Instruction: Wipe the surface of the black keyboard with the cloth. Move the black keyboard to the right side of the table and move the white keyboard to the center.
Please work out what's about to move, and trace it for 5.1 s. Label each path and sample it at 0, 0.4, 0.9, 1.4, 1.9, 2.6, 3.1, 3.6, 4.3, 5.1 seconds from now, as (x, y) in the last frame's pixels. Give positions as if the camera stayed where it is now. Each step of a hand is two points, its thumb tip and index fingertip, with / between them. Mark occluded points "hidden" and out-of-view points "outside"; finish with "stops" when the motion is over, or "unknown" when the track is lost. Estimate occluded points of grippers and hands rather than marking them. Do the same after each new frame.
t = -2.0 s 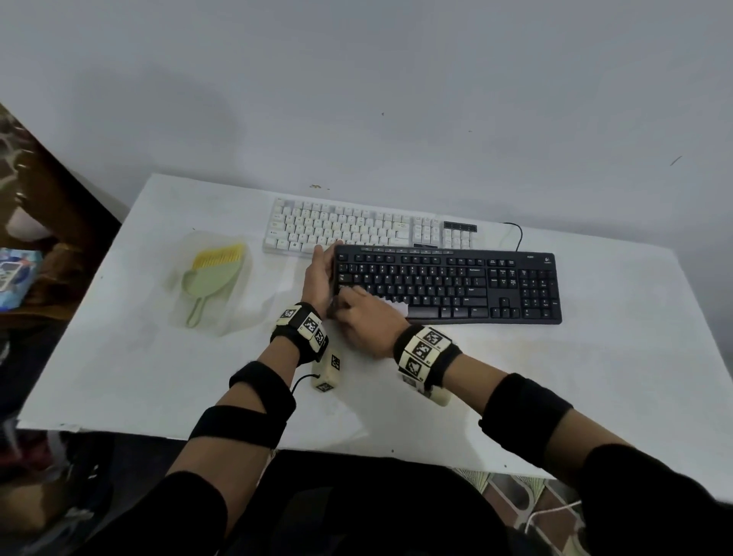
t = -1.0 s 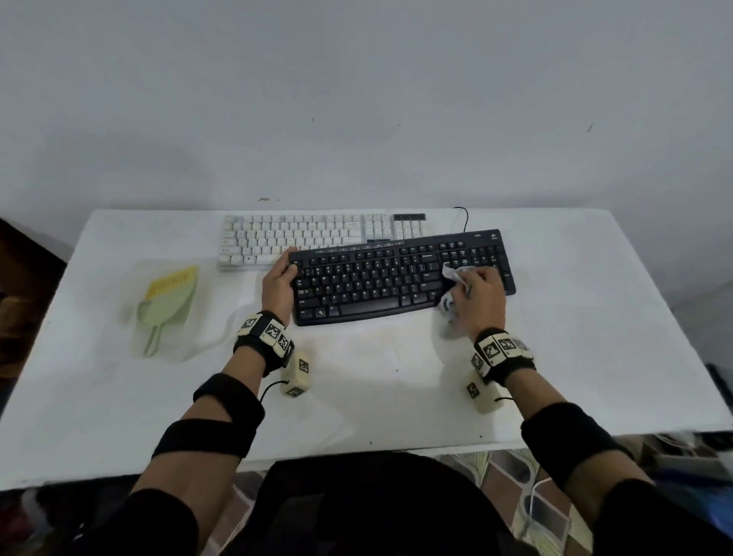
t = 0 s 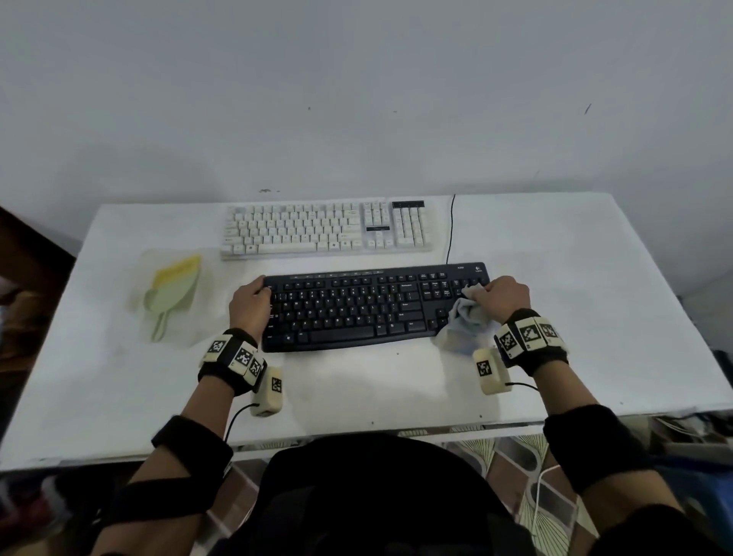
black keyboard: (378, 306) (378, 305) (380, 305) (385, 303) (385, 303) (381, 305) (439, 276) (526, 229) (526, 228) (539, 221)
grey cloth: (464, 322) (461, 321) (410, 303) (247, 255) (174, 295) (171, 288) stops
left hand: (263, 292)/(276, 284) (264, 289)/(271, 283) (273, 292)/(276, 292) (235, 318)/(243, 308) (250, 340)/(248, 336) (283, 305)/(280, 308) (353, 271)/(360, 263) (464, 228)/(467, 221) (458, 236)/(441, 221) (264, 241)/(231, 227)
right hand: (472, 290)/(488, 307) (473, 288)/(480, 300) (411, 260)/(419, 287) (224, 225)/(227, 224) (159, 263)/(162, 272) (436, 287)/(451, 276) (526, 261)/(541, 252) (607, 216)/(616, 208) (591, 224)/(597, 218) (418, 229)/(429, 213)

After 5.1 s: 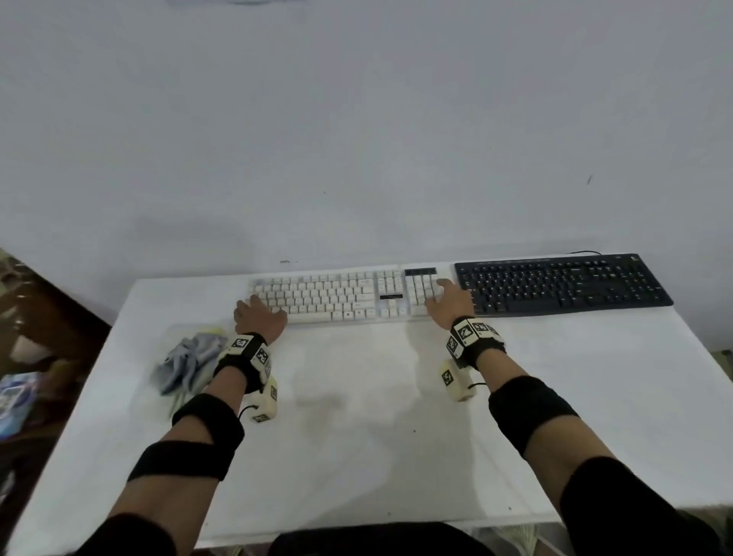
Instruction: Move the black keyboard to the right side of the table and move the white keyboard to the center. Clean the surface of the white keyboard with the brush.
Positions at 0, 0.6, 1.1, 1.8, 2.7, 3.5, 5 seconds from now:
white keyboard: (348, 296) (371, 349) (366, 385) (364, 385) (364, 385) (364, 385) (375, 376)
grey cloth: (189, 362) (189, 362) (189, 362) (192, 354) (144, 367) (186, 373) (180, 377)
green brush with yellow bristles: (187, 375) (187, 375) (187, 375) (187, 375) (173, 370) (234, 307) (281, 313)
left hand: (280, 312)/(251, 299) (289, 354)/(269, 354) (273, 391)/(257, 386) (181, 375)/(176, 369) (128, 388)/(124, 384) (183, 399)/(196, 392) (264, 368)/(266, 345)
right hand: (430, 298)/(440, 281) (466, 319)/(485, 329) (463, 354)/(492, 358) (322, 364)/(326, 352) (196, 368)/(183, 358) (267, 298)/(265, 296) (306, 297)/(291, 270)

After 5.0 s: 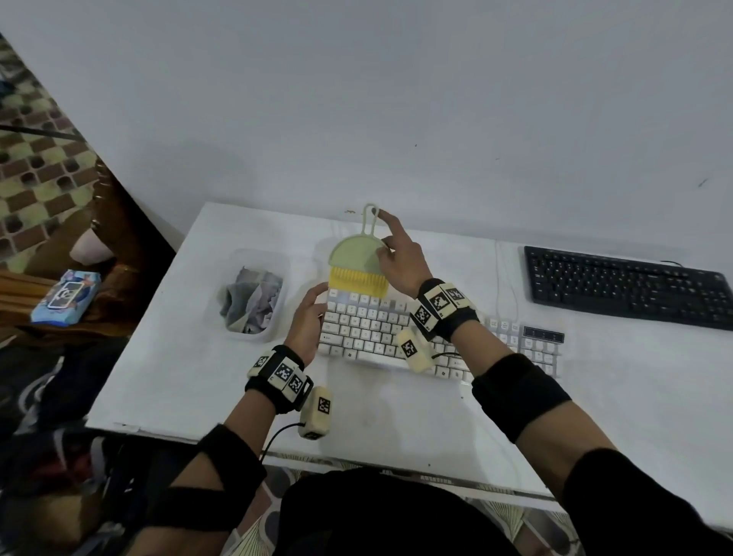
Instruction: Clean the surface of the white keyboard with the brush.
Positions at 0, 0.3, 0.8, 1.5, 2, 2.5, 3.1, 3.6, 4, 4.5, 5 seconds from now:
white keyboard: (438, 338) (447, 340) (451, 343) stops
green brush with yellow bristles: (359, 259) (352, 265) (363, 267) (378, 267) (376, 270) (432, 278) (455, 279) (449, 277) (445, 282) (479, 288) (495, 291)
left hand: (328, 309)/(333, 287) (332, 301)/(339, 292) (327, 300)/(350, 308) (327, 300)/(333, 308) (331, 284)/(338, 295) (337, 290)/(345, 305) (337, 291)/(344, 306) (337, 290)/(342, 305) (337, 290)/(343, 305) (337, 288)/(342, 303) (338, 287)/(340, 298)
right hand: (386, 248)/(375, 218) (351, 248)/(365, 263) (358, 238)/(371, 252) (376, 234)/(391, 248) (374, 239)/(388, 253) (429, 248)/(442, 260) (450, 246)/(465, 260) (448, 245)/(462, 261) (436, 252)/(452, 263) (476, 256)/(492, 271) (493, 258)/(511, 271)

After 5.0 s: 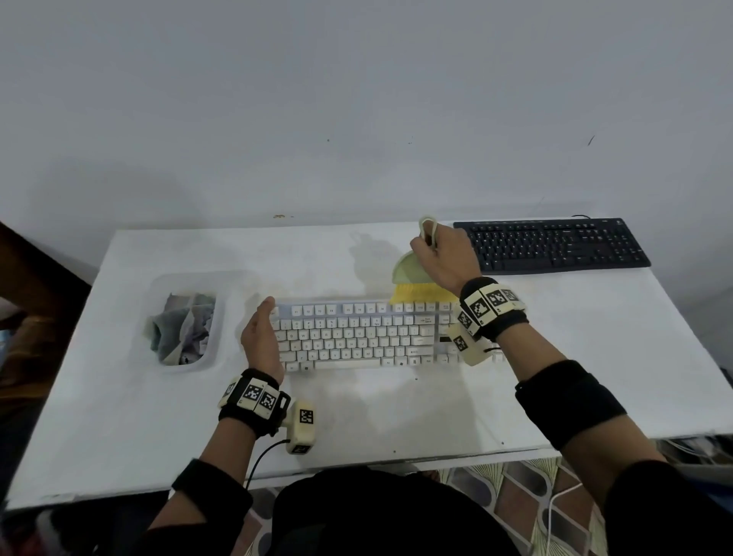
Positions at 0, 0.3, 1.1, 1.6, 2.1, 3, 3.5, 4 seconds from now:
green brush with yellow bristles: (420, 273) (424, 275) (451, 273) (455, 272) (464, 273) (261, 299) (300, 316) (317, 320)
left hand: (273, 297)/(280, 307) (274, 300)/(281, 311) (273, 300)/(283, 312) (273, 300)/(283, 309) (274, 300)/(284, 308) (245, 307)/(277, 305) stops
right hand: (418, 241)/(435, 250) (419, 243)/(434, 252) (459, 238)/(469, 259) (465, 240)/(476, 258) (471, 240)/(484, 258) (270, 291)/(263, 294) (324, 336)/(297, 330) (338, 346)/(307, 342)

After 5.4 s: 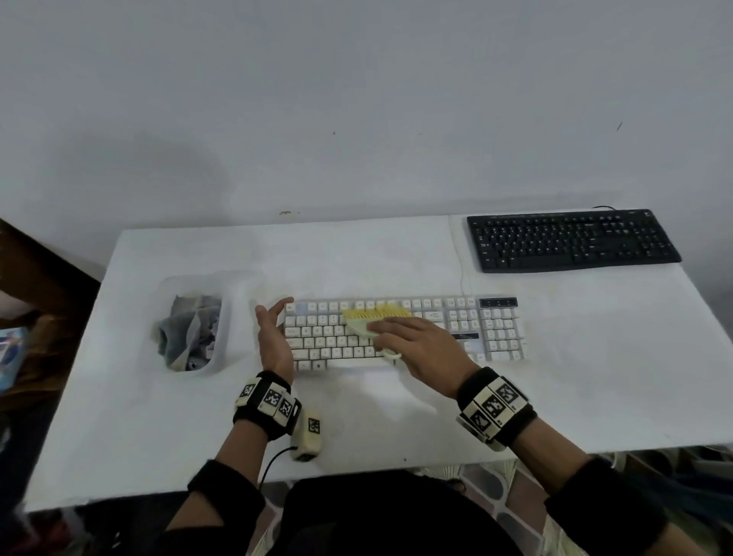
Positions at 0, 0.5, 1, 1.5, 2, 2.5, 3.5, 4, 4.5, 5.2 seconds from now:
green brush with yellow bristles: (376, 322) (382, 321) (410, 321) (419, 321) (439, 320) (450, 319) (469, 315) (444, 320) (449, 320) (283, 310)
left hand: (257, 308)/(293, 300) (259, 307)/(293, 300) (271, 309)/(296, 301) (270, 310)/(295, 302) (271, 309)/(295, 301) (272, 308)/(294, 303) (269, 310)/(292, 303) (266, 307)/(295, 302) (261, 309)/(294, 304) (249, 308)/(291, 303)
right hand: (404, 349)/(376, 346) (409, 343)/(379, 342) (436, 342)/(408, 339) (442, 349)/(426, 344) (459, 343)/(447, 341) (468, 336)/(457, 334) (482, 340)/(473, 334) (462, 346)/(452, 343) (471, 342)/(461, 339) (294, 294)/(290, 286)

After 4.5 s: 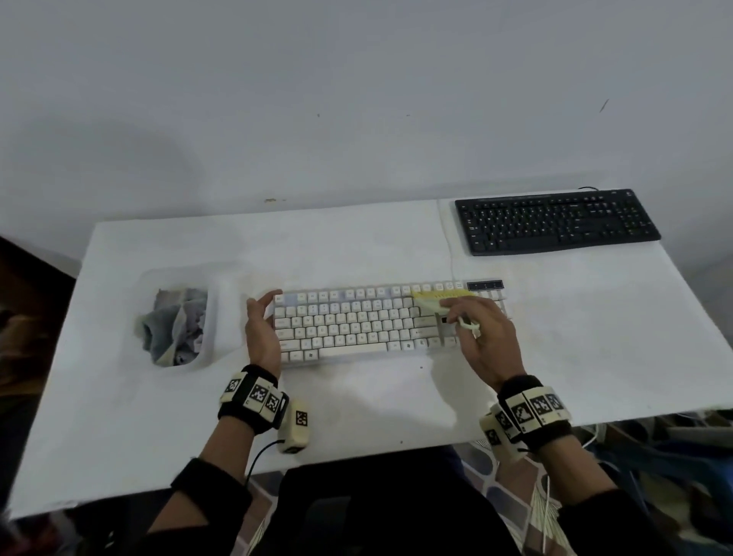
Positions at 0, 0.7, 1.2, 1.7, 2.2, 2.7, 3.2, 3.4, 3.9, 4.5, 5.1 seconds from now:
green brush with yellow bristles: (442, 304) (274, 299) (278, 292) (282, 278) (306, 279) (306, 278) (348, 274) (348, 268) (365, 267) (384, 274) (388, 274)
left hand: (250, 300)/(284, 293) (237, 299)/(281, 293) (237, 301)/(280, 299) (234, 301)/(276, 296) (236, 300)/(281, 295) (236, 301)/(280, 296) (255, 300)/(285, 297) (257, 299)/(285, 296) (266, 294)/(286, 293) (276, 300)/(283, 294) (278, 301)/(285, 294)
right hand: (464, 325)/(454, 322) (284, 282)/(280, 275) (291, 273)/(281, 263) (293, 253)/(286, 245) (313, 247)/(306, 245) (313, 246)/(304, 246) (351, 245)/(343, 244) (355, 239)/(348, 239) (369, 237)/(363, 238) (380, 247)/(384, 245) (384, 240)/(394, 240)

